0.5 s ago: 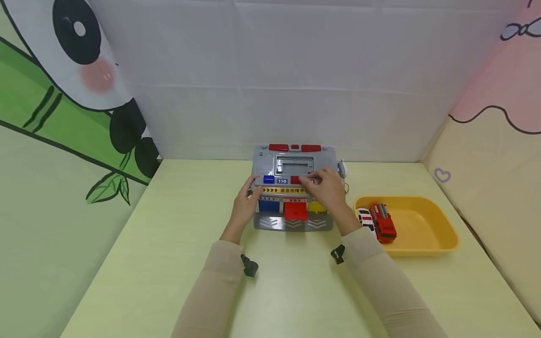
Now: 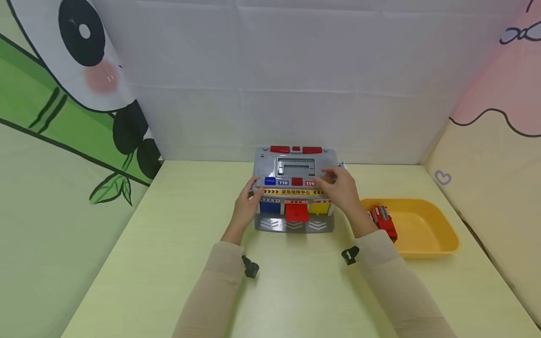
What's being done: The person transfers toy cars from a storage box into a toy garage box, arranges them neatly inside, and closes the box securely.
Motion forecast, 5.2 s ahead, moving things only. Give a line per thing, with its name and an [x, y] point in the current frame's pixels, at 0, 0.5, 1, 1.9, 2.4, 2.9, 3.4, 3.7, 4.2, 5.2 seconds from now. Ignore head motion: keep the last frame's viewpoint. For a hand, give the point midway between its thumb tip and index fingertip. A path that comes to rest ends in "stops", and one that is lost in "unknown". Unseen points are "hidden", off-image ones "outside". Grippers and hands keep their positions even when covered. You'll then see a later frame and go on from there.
right hand: [310, 174] [323, 175] [339, 177] [355, 186] [363, 190] [371, 201] [374, 213] [375, 217] [375, 221] [375, 221]

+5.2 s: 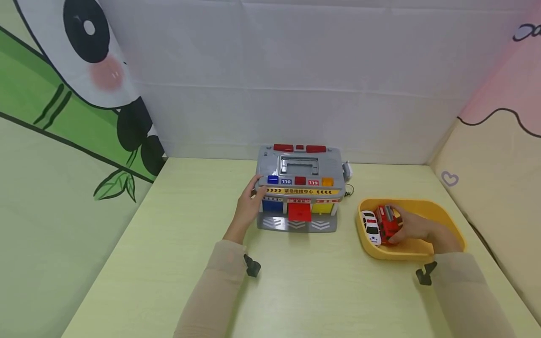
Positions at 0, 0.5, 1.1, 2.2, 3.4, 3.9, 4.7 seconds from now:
red toy fire truck: [389, 224] [390, 225] [394, 225] [394, 222] [376, 227] [365, 230] [348, 232]
right hand: [379, 222] [381, 221] [385, 221] [387, 217] [369, 222] [358, 226] [340, 227]

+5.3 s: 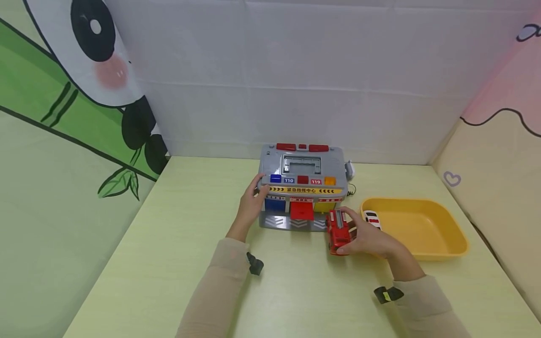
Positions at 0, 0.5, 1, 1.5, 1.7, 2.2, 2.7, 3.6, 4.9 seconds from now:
red toy fire truck: [338, 232] [328, 232] [321, 231] [312, 232] [308, 234] [304, 234] [301, 233] [301, 228] [300, 223]
right hand: [329, 227] [320, 227] [313, 225] [303, 224] [300, 224] [295, 223] [292, 222] [296, 220] [299, 220]

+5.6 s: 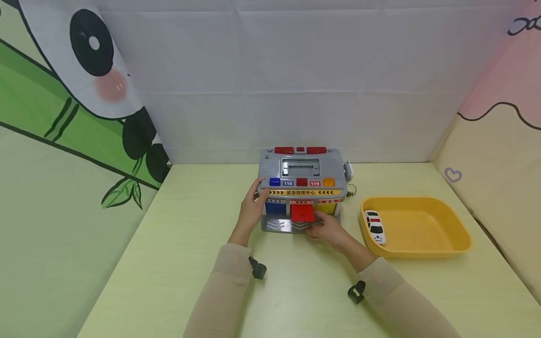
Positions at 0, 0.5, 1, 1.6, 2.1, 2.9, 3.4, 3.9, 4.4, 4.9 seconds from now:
right hand: [300, 221] [303, 219] [309, 213] [305, 199] [301, 199] [300, 197] [301, 196] [301, 196] [303, 198] [310, 198]

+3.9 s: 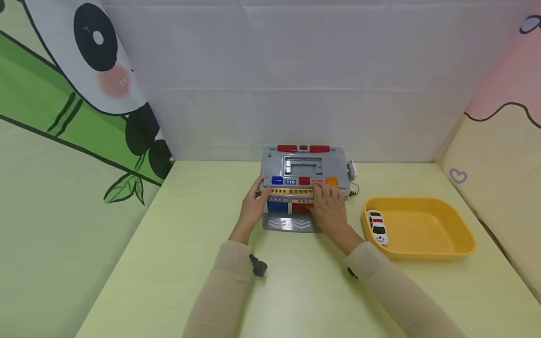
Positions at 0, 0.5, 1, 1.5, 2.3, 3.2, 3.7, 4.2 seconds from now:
right hand: [303, 195] [305, 197] [312, 198] [317, 201] [327, 207] [344, 208] [352, 209] [361, 209]

